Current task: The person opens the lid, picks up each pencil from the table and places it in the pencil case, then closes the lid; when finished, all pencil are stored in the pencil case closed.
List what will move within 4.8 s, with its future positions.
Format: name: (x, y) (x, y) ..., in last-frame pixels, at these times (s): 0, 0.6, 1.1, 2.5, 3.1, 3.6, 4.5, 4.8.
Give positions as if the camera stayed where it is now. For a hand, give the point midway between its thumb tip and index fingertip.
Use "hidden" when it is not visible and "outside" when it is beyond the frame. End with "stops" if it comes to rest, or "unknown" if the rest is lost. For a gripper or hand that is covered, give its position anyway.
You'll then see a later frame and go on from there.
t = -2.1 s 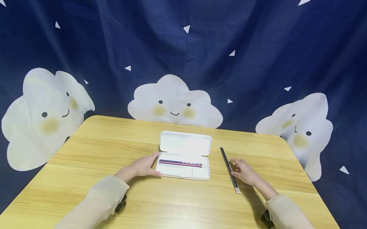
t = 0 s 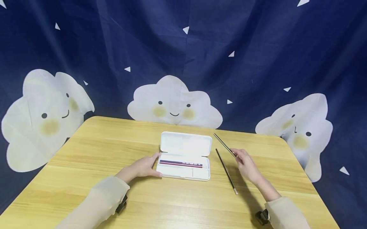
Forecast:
black pencil: (229, 149) (211, 152) (198, 156) (182, 159) (180, 160) (182, 161) stops
right hand: (233, 154) (214, 156) (202, 160) (185, 160) (183, 161) (185, 162) (202, 161) (210, 164)

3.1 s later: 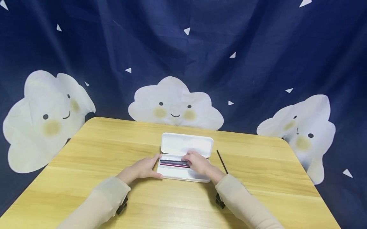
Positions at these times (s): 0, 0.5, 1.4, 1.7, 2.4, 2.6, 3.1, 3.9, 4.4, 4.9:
black pencil: (227, 172) (227, 172) (227, 172) (227, 172) (227, 172) (228, 173) (228, 172) (230, 167) (227, 159) (215, 155)
right hand: (184, 162) (186, 164) (203, 163) (211, 165) (224, 168) (224, 169) (225, 167) (228, 165) (225, 157) (215, 157)

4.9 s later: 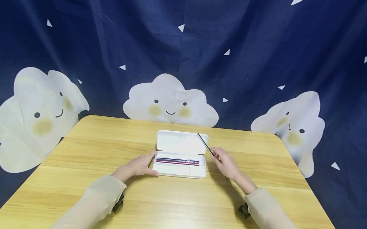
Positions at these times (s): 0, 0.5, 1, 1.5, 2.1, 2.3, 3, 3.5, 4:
black pencil: (210, 151) (198, 154) (188, 156) (183, 157) (180, 156) stops
right hand: (210, 154) (199, 157) (190, 159) (184, 158) (180, 159) (180, 159) (181, 157) (194, 153) (199, 155)

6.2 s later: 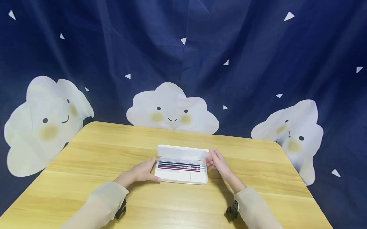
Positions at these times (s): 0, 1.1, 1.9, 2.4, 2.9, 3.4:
left hand: (159, 171) (157, 158) (157, 167) stops
right hand: (208, 152) (205, 163) (203, 172) stops

